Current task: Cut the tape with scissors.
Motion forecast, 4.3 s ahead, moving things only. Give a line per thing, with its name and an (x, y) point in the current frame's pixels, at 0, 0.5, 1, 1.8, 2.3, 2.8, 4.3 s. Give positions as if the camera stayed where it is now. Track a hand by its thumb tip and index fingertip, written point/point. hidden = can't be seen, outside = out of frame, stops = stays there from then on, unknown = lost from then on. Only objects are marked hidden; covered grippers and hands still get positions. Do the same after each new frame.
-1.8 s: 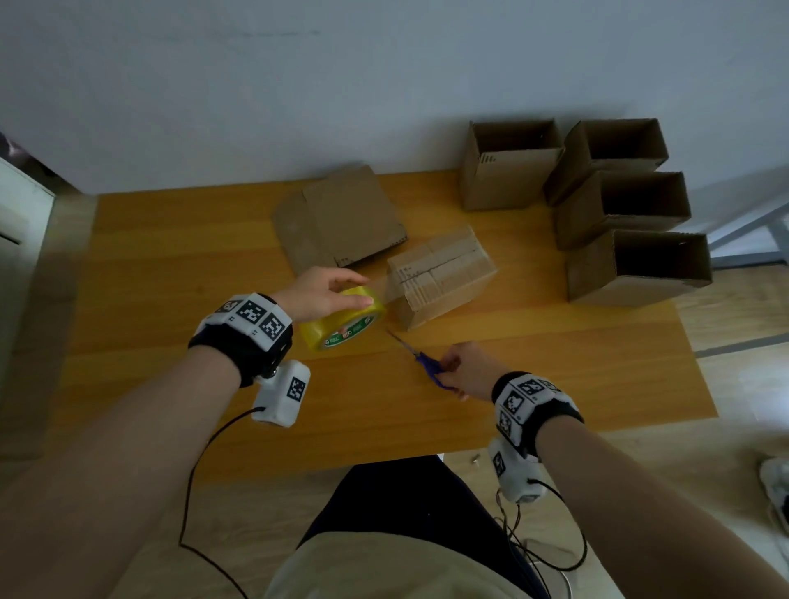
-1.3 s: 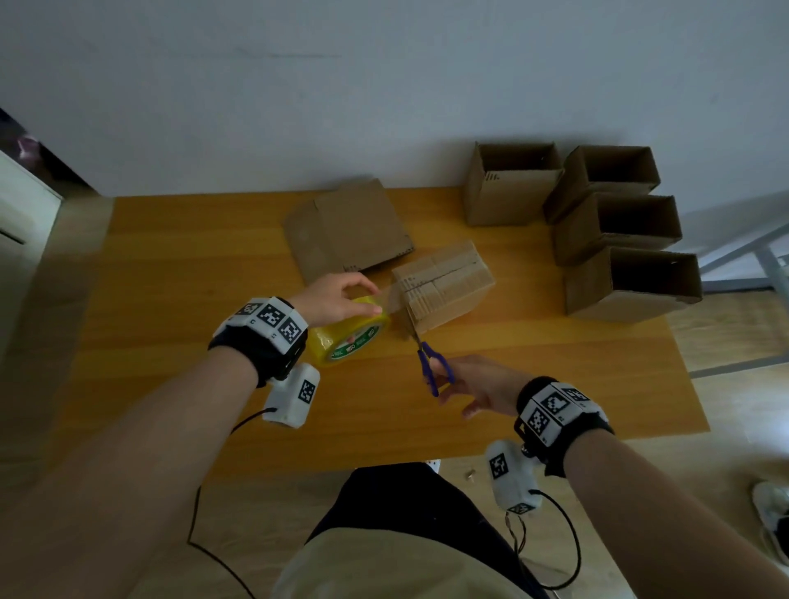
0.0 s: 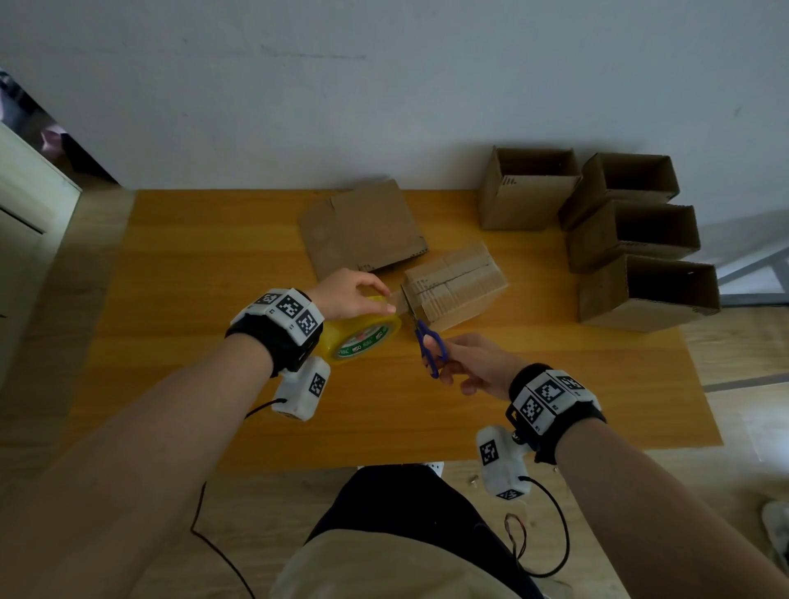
yellow tape roll: (360, 331) (362, 330) (362, 329) (357, 319) (363, 305) (346, 315) (365, 348)
left hand: (395, 308)/(392, 296) (398, 308)/(394, 295) (399, 307)/(397, 296) (389, 309)/(388, 295) (379, 309)/(384, 292) (367, 302)/(360, 302) (376, 289)/(415, 268)
right hand: (422, 335)/(422, 364) (423, 344)/(431, 364) (428, 322)/(428, 360) (426, 336)/(442, 352) (422, 330)/(439, 349) (425, 337)/(441, 350) (412, 349)/(444, 352)

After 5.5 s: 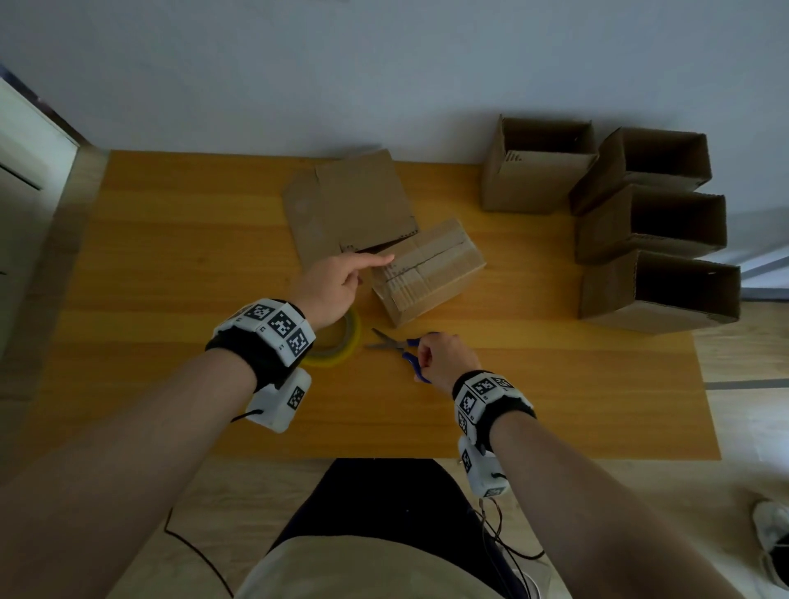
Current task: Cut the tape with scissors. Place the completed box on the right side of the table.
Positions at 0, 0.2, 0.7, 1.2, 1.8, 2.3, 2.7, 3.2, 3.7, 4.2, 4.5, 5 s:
small brown cardboard box: (428, 270) (428, 270) (431, 269) (427, 273) (425, 268) (422, 265) (423, 264) (426, 264) (425, 268) (448, 274) (489, 253) (520, 235)
left hand: (357, 270)/(391, 255) (357, 270)/(391, 253) (417, 309)/(396, 252) (386, 281)/(408, 235) (406, 268)/(382, 226) (408, 266)/(389, 216) (415, 281)/(417, 237) (423, 262)/(388, 224) (395, 227)/(380, 227) (413, 215)/(414, 244) (462, 208)/(465, 226) (496, 207)/(505, 208)
right hand: (423, 366)/(423, 367) (424, 367)/(419, 368) (434, 332)/(436, 332) (462, 272)/(474, 252) (448, 273)/(485, 241) (444, 270)/(472, 229) (417, 279)/(426, 240) (439, 268)/(474, 236) (466, 247)/(469, 264) (515, 245)/(504, 258) (541, 273)/(549, 250) (585, 233)/(598, 222)

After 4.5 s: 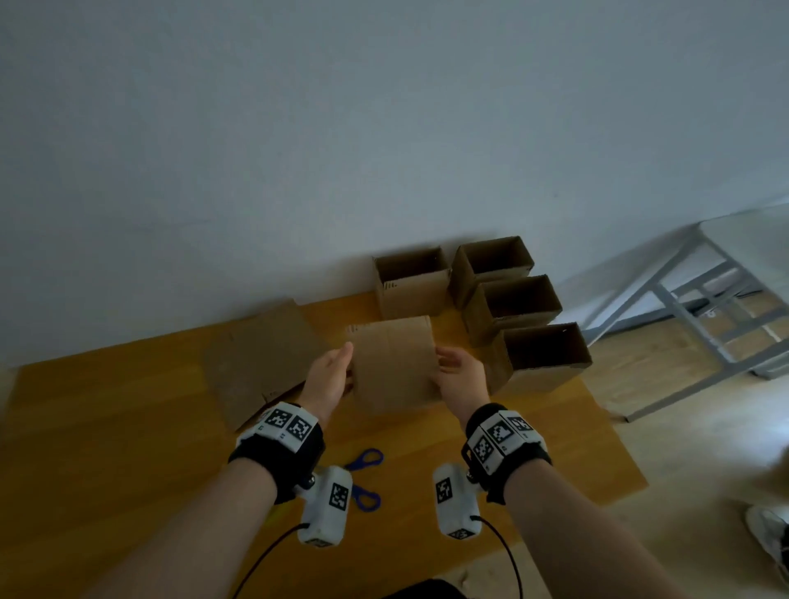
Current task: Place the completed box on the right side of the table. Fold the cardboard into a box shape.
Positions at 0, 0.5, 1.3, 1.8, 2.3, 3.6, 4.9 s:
small brown cardboard box: (393, 363) (415, 342) (431, 323) (439, 318) stops
small brown cardboard box: (261, 362) (261, 362) (261, 362) (261, 362) (261, 362) (291, 355) (305, 362)
left hand: (351, 340)/(362, 351) (383, 328)/(390, 326) (389, 318)/(388, 303) (285, 321)/(285, 311) (218, 385)/(213, 381) (245, 377)/(234, 393) (248, 365)/(258, 359)
right hand: (434, 370)/(436, 349) (455, 330)/(465, 318) (456, 307)/(474, 293) (358, 307)/(375, 290) (303, 338)/(322, 323) (340, 351)/(343, 335) (351, 370)/(343, 365)

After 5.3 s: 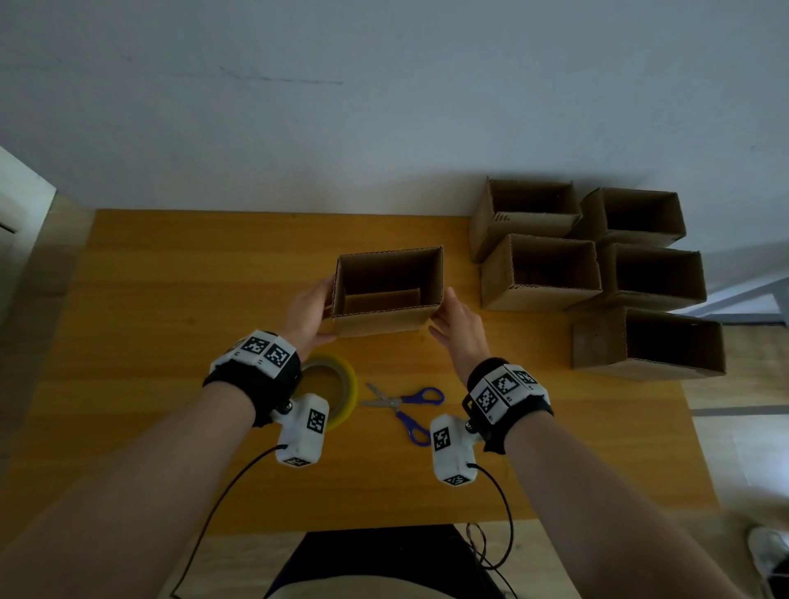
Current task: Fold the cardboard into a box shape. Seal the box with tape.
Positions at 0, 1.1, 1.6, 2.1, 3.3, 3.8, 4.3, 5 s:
yellow tape roll: (323, 390) (323, 390) (323, 390) (323, 390) (323, 390) (326, 384) (304, 352) (336, 276)
left hand: (338, 276)/(343, 283) (349, 299)/(338, 264) (343, 296)/(354, 269) (361, 285)/(359, 271) (327, 323)/(325, 315) (332, 446)/(328, 411) (297, 373)/(302, 344) (348, 271)/(357, 259)
right hand: (444, 292)/(434, 297) (419, 301)/(426, 279) (421, 299)/(418, 256) (429, 272)/(410, 269) (386, 314)/(374, 279) stops

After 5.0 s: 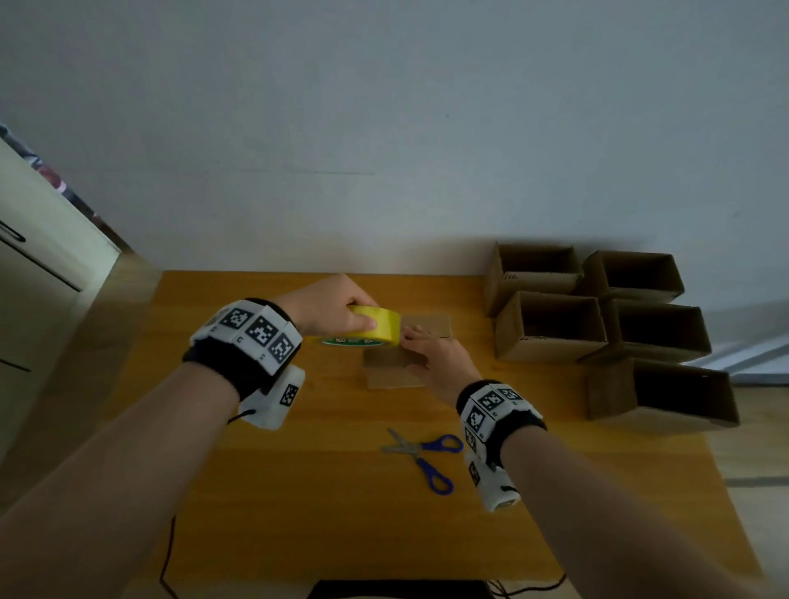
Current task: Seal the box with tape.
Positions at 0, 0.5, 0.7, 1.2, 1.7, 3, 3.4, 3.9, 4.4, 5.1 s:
yellow tape roll: (364, 327) (375, 324) (377, 324) (390, 320) (391, 316) (389, 313) (397, 312) (404, 312) (388, 311) (384, 315)
left hand: (377, 319)/(384, 310) (396, 311)/(397, 301) (401, 312)/(400, 302) (416, 303)/(410, 293) (385, 323)/(380, 271) (370, 315)/(366, 310) (376, 312)/(362, 304) (383, 314)/(379, 333) (369, 312)/(361, 314) (369, 323)/(362, 306)
right hand: (412, 361)/(397, 332) (411, 329)/(406, 335) (413, 327)/(409, 334) (433, 320)/(419, 325) (430, 321)/(423, 324) (448, 328)/(439, 327) (468, 326)/(468, 327) (465, 336)/(465, 335) (466, 338)/(464, 338) (457, 341)/(454, 342)

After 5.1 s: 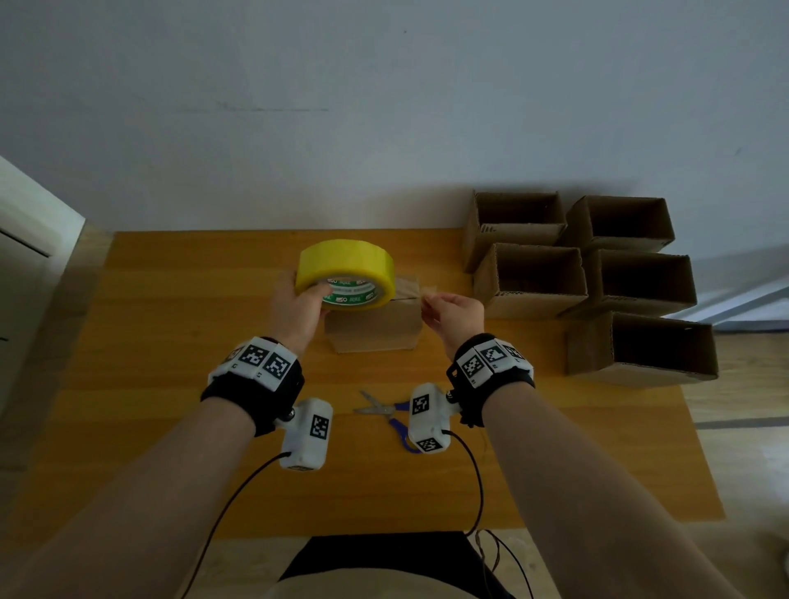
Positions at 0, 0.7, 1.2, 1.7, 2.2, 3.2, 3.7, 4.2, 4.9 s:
yellow tape roll: (345, 274) (350, 279) (349, 277) (342, 277) (291, 281) (278, 294) (276, 296) (287, 307) (288, 329)
left hand: (329, 283)/(321, 266) (338, 288)/(323, 271) (335, 288)/(323, 275) (313, 276)/(305, 260) (257, 283)/(249, 256) (250, 301)/(244, 274) (247, 308)/(242, 279) (263, 318)/(260, 290) (292, 315)/(285, 305)
right hand: (429, 300)/(426, 300) (425, 275)/(420, 288) (386, 348)/(401, 263) (395, 339)/(394, 275) (392, 338)/(394, 276) (368, 346)/(376, 264) (357, 338)/(359, 276) (361, 338)/(363, 275) (339, 343)/(332, 278)

